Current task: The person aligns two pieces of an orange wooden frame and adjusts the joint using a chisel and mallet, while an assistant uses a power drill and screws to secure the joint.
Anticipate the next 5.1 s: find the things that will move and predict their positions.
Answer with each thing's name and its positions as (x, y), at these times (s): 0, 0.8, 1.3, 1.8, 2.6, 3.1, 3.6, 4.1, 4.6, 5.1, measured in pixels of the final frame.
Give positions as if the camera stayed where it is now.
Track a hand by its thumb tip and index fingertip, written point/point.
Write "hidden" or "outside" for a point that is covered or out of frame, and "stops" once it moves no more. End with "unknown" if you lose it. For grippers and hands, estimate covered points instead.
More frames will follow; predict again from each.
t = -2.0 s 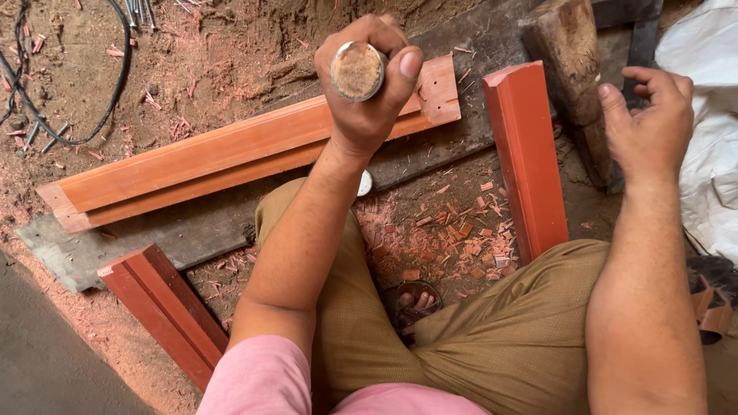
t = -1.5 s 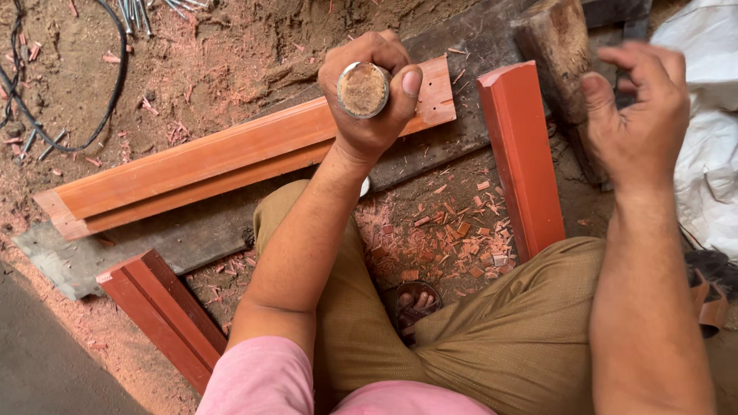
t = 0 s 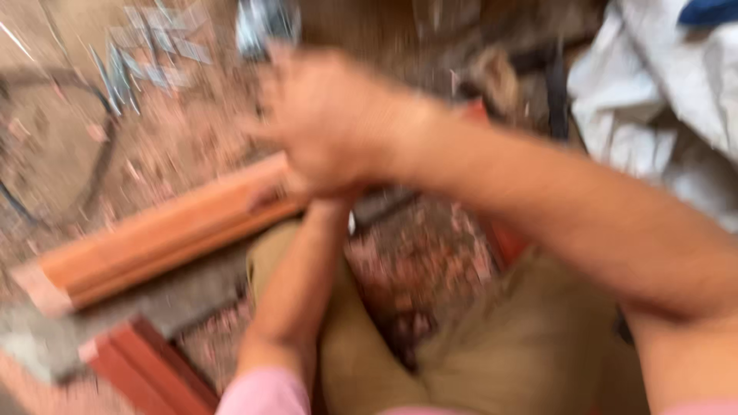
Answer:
chisel with wooden handle and blue blade: hidden hidden hidden hidden hidden (458, 77) (566, 89) (561, 104) stops
short orange wooden frame piece: (213, 213) (213, 213) (213, 213) (213, 213) (213, 213) (213, 213) (260, 185) (249, 184) (249, 184) (236, 184)
left hand: (340, 122)/(344, 123) (334, 115)/(348, 112) (318, 107)/(340, 102) (313, 116)/(338, 107) (291, 127)/(327, 110) (416, 110)/(379, 52) (383, 120)/(367, 101) (376, 181)/(356, 126) (321, 186)/(300, 128) (298, 165)/(280, 133)
right hand: (233, 223)/(227, 119) (305, 233)/(297, 87) (284, 268)/(268, 113) (266, 209)/(286, 133) (270, 249)/(250, 148) (474, 101)/(484, 84) (551, 109)/(572, 108) (492, 106)/(500, 100) (439, 189)/(445, 178) (347, 147)/(323, 110)

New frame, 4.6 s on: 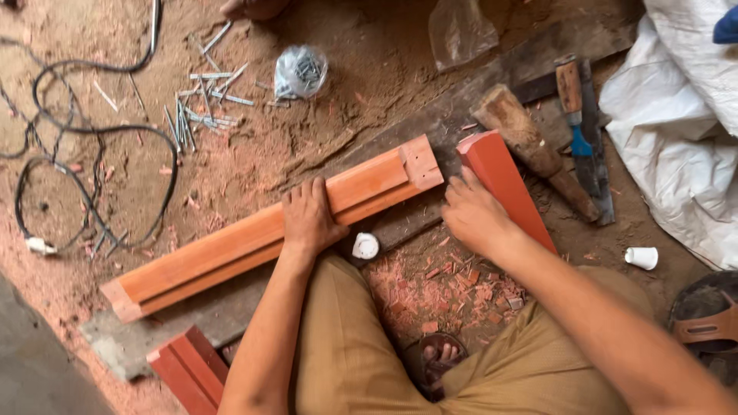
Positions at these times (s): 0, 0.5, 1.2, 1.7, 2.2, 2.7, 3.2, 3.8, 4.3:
short orange wooden frame piece: (274, 229) (263, 230) (294, 236) (313, 229) (305, 232) hidden hidden (265, 283) (260, 242)
long red-orange wooden frame piece: (513, 198) (513, 198) (504, 201) (497, 201) (500, 234) (385, 224) (402, 239) (440, 257) (477, 265)
left hand: (341, 229)/(319, 178) (321, 211)/(301, 184) (374, 209)/(345, 179) (382, 214)/(357, 187) (386, 218)/(358, 158) (453, 222)/(462, 190) unknown
right hand: (455, 226)/(462, 215) (364, 192)/(341, 160) (480, 212)/(518, 191) (478, 225)/(507, 201) (519, 244)/(539, 192) outside outside outside (504, 204)/(515, 164)

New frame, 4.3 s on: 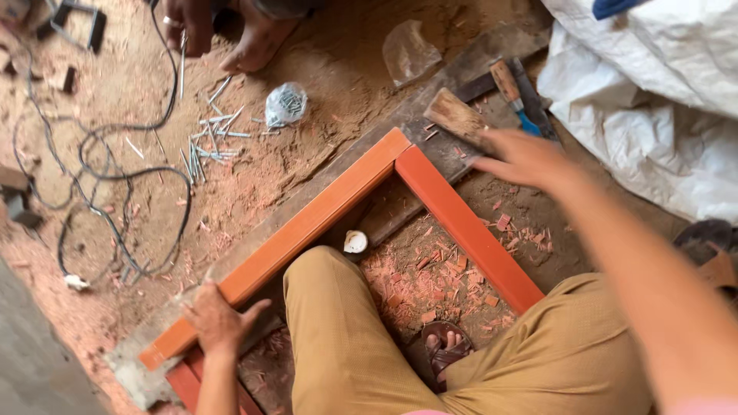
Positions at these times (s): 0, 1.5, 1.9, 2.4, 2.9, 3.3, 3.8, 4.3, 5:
short orange wooden frame piece: (280, 247) (278, 246) (270, 246) (274, 250) (283, 217) (283, 221) (280, 236) (284, 226) (291, 211)
long red-orange wooden frame piece: (470, 231) (449, 213) (447, 215) (462, 232) (458, 228) (461, 227) (460, 222) (457, 215) (463, 220)
left hand: (269, 300)/(215, 277) (257, 302)/(217, 279) (371, 199)/(344, 149) (381, 183)/(364, 152) (385, 182)/(363, 153) (389, 180)/(366, 153) stops
right hand: (479, 169)/(484, 135) (402, 132)/(398, 131) (403, 199)/(430, 152) (417, 192)/(439, 147) (412, 190)/(435, 160) (410, 186)/(434, 156) (404, 183)/(407, 145) (401, 177)/(411, 131) (402, 182)/(421, 135)

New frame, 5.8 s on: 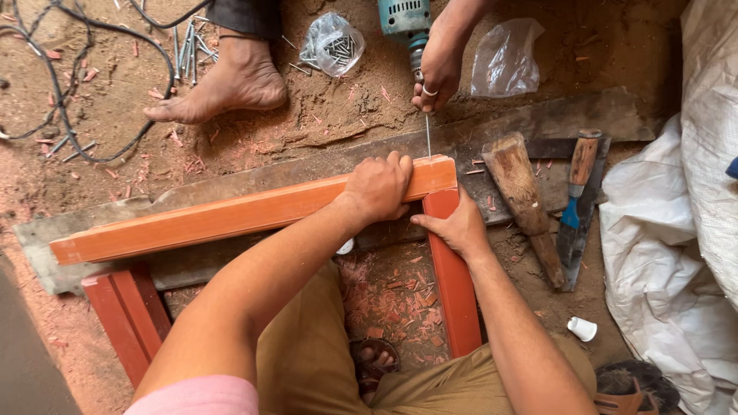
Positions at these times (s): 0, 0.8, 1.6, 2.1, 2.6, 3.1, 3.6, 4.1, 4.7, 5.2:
short orange wooden frame piece: (256, 212) (258, 211) (236, 222) (228, 226) (230, 226) (233, 222) (242, 226) (252, 218) (244, 215) (235, 229)
long red-orange wooden frame piece: (453, 274) (459, 272) (447, 291) (444, 287) (445, 295) (446, 291) (449, 295) (453, 279) (446, 289) (444, 291)
right hand: (413, 221)/(439, 185) (419, 217)/(446, 178) (414, 221)/(450, 194) (412, 224)/(447, 198) (410, 226)/(447, 188) (409, 229)/(445, 200) (410, 227)/(443, 193) (414, 223)/(446, 188) (412, 220)/(445, 199) (406, 232)/(430, 202)

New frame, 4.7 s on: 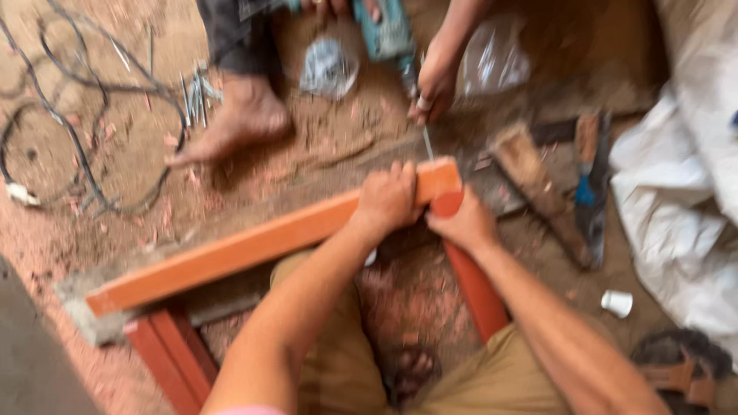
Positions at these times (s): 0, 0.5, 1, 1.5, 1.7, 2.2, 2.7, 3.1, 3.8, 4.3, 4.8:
left hand: (419, 203)/(405, 166) (412, 212)/(397, 179) (411, 218)/(397, 184) (410, 224)/(397, 188) (411, 222)/(397, 187) (411, 221)/(396, 187) (410, 223)/(395, 190) stops
right hand: (426, 216)/(453, 190) (423, 227)/(440, 196) (423, 226)/(446, 196) (422, 228)/(443, 195) (422, 227)/(444, 194) (421, 231)/(451, 203) (421, 231)/(445, 197) (434, 210)/(438, 196) (431, 210)/(437, 196) (431, 209)/(439, 198) (430, 210)/(440, 202)

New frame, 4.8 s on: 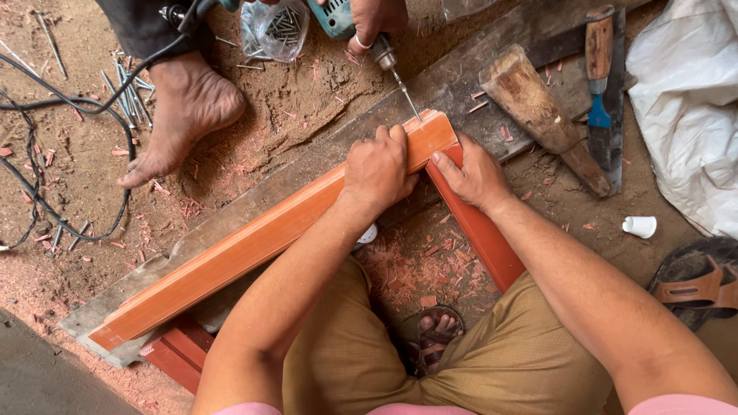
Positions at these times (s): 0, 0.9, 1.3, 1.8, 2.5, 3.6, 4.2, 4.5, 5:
short orange wooden frame piece: (274, 229) (276, 230) (277, 229) (274, 227) (255, 237) (268, 230) stops
right hand: (435, 156)/(443, 141) (433, 156)/(444, 142) (433, 156)/(443, 142) (435, 158)/(445, 143) (443, 220)/(488, 182) (459, 225)/(493, 207) stops

